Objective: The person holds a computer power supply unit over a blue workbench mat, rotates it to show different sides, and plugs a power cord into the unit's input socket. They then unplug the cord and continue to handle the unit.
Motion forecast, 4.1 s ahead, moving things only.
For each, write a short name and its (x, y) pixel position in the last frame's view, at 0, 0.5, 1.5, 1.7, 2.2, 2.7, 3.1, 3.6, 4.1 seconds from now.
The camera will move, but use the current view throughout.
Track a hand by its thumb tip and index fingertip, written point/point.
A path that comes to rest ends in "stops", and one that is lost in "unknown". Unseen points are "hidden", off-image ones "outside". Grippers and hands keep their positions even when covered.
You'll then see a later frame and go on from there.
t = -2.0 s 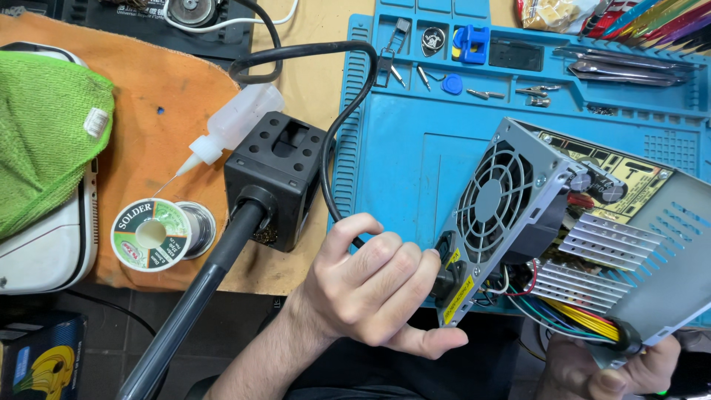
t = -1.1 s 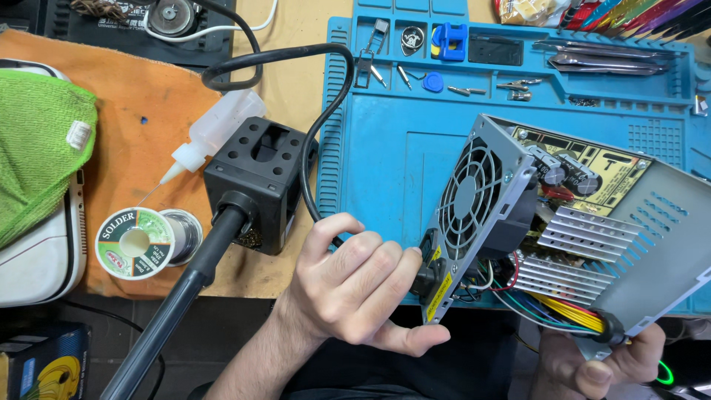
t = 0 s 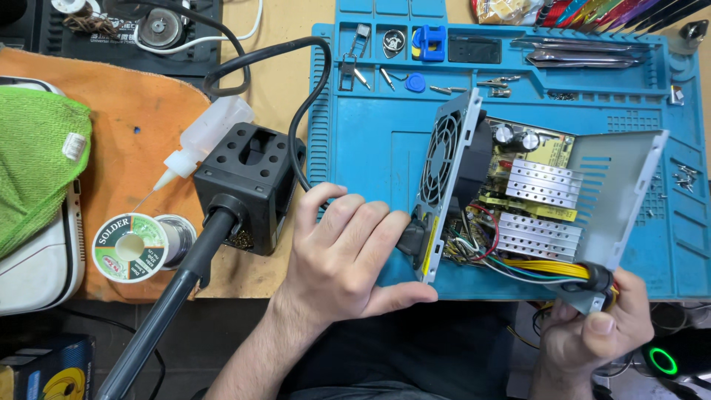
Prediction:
open metal computer power supply unit: (531, 200) (517, 194) (516, 183) (520, 184) (535, 182) (541, 182) (542, 184) (550, 177) (526, 190)
black power cord: (300, 113) (301, 107) (313, 126) (302, 155) (369, 208) (403, 246) (400, 249) (397, 253) (303, 187)
left hand: (437, 306)/(400, 228) (424, 269)/(405, 203) (409, 233)/(393, 205) (411, 241)/(387, 209) (404, 232)/(398, 200) (405, 276)/(391, 228) (399, 280)/(388, 233) (400, 284)/(385, 240) (430, 279)/(392, 241)
right hand: (603, 317)/(593, 274) (601, 287)/(585, 255) (610, 295)/(586, 246) (614, 293)/(598, 246) (637, 273)/(625, 293) (663, 281)/(656, 295) (668, 290)/(655, 293) (665, 271)/(660, 286) (638, 279)/(632, 230)

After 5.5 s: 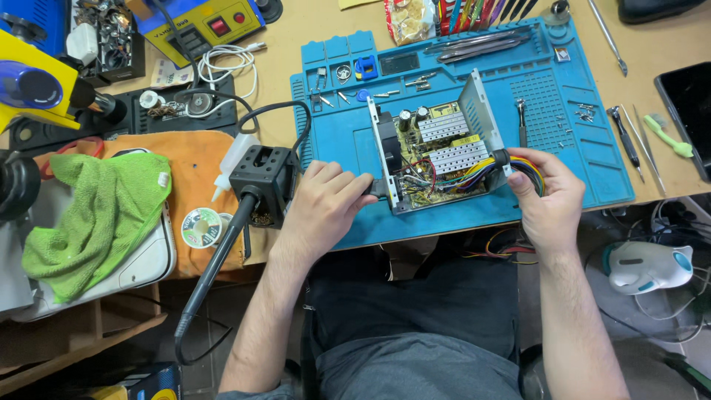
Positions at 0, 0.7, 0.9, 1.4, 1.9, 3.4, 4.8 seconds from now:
open metal computer power supply unit: (437, 150) (436, 143) (437, 145) (438, 146) (438, 147) (448, 152) (473, 194)
black power cord: (304, 128) (305, 128) (300, 123) (289, 118) (273, 126) stops
black stand with soldering iron: (263, 183) (263, 183) (263, 183) (263, 183) (243, 180) (255, 187) (255, 187)
left hand: (380, 198)/(363, 196) (378, 199)/(367, 187) (370, 196)/(360, 184) (338, 202)/(340, 185) (309, 210)/(315, 197) (394, 217)/(384, 180) (400, 267)/(391, 229)
right hand: (513, 177)/(512, 158) (510, 180)/(514, 159) (509, 183)/(513, 161) (509, 183)/(512, 163) (510, 185)/(511, 166) (513, 214)/(515, 168) (509, 270)/(530, 238)

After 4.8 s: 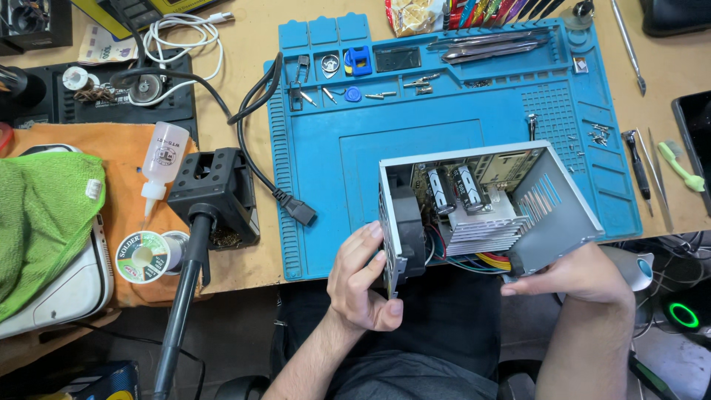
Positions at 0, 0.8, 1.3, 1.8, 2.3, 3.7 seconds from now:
open metal computer power supply unit: (478, 217) (459, 268) (456, 271) (463, 255) (458, 184) (533, 211)
left hand: (395, 311)/(385, 261) (389, 295)/(368, 303) (390, 295)/(365, 297) (387, 294)/(376, 280) (399, 296)/(379, 221) (486, 354)/(463, 260)
right hand: (505, 297)/(531, 264) (508, 305)/(502, 218) (505, 309)/(499, 219) (506, 306)/(504, 226) (518, 256)/(496, 206) (654, 182)/(602, 226)

